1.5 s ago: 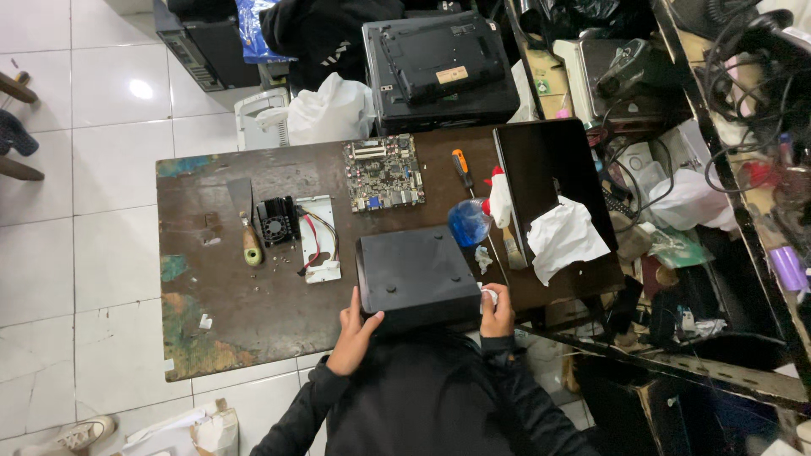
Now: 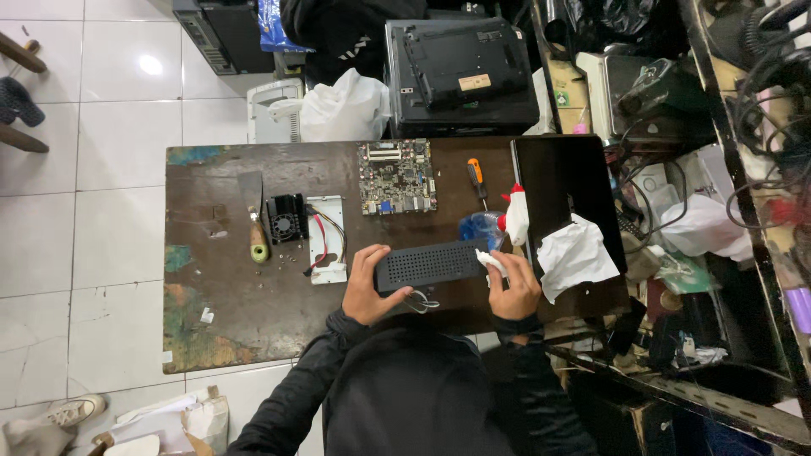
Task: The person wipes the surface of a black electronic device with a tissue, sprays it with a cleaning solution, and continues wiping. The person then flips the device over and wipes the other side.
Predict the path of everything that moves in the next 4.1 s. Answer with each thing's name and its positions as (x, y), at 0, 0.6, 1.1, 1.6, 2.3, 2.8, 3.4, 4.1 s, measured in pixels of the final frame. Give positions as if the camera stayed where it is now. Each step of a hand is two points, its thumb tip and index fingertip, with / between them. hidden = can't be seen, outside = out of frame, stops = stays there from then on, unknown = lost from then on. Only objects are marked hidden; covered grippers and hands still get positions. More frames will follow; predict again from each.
small wadded white tissue: (489, 261) (489, 259) (395, 273) (396, 266) (419, 261) (492, 262) (484, 264) (486, 254)
right hand: (487, 263)/(491, 253) (485, 262)/(486, 253) (398, 282)/(396, 273) (400, 274)/(399, 268) (419, 271)/(419, 262) (484, 265)/(489, 258) (480, 270)/(481, 261) (486, 256)/(485, 250)

